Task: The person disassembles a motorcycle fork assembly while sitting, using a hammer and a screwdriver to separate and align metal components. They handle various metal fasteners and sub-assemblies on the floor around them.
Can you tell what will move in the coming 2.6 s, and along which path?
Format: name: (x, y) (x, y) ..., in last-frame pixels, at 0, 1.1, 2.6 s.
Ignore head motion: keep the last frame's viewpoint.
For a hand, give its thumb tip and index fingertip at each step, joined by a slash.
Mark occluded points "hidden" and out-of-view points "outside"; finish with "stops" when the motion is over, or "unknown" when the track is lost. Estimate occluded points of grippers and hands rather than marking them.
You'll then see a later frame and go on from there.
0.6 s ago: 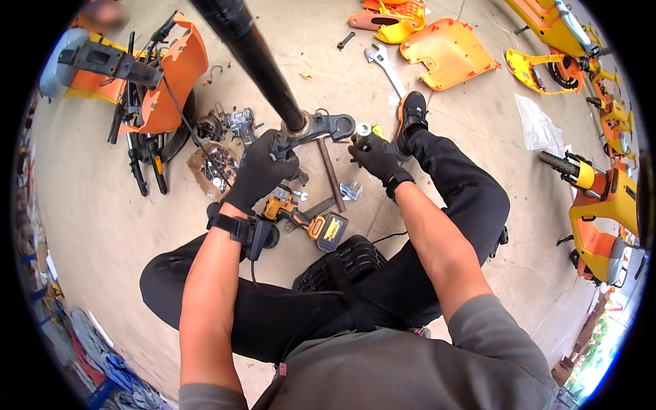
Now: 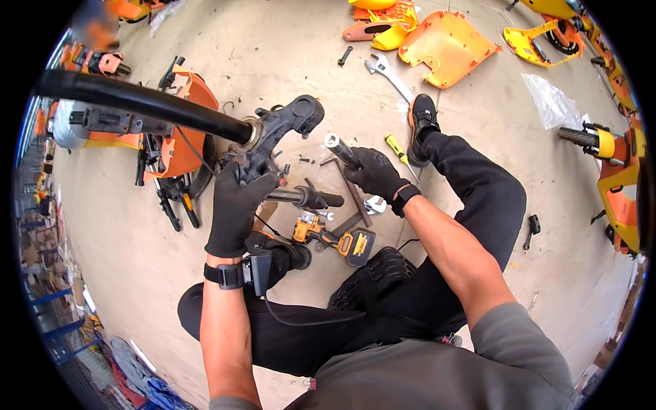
black fork assembly with steering stem and clamp: (256, 136) (278, 138) (320, 139)
fork leg tube with silver end: (344, 153) (348, 149) (358, 161)
left hand: (271, 179)/(267, 164) (279, 183)/(274, 169) (317, 170)/(314, 155)

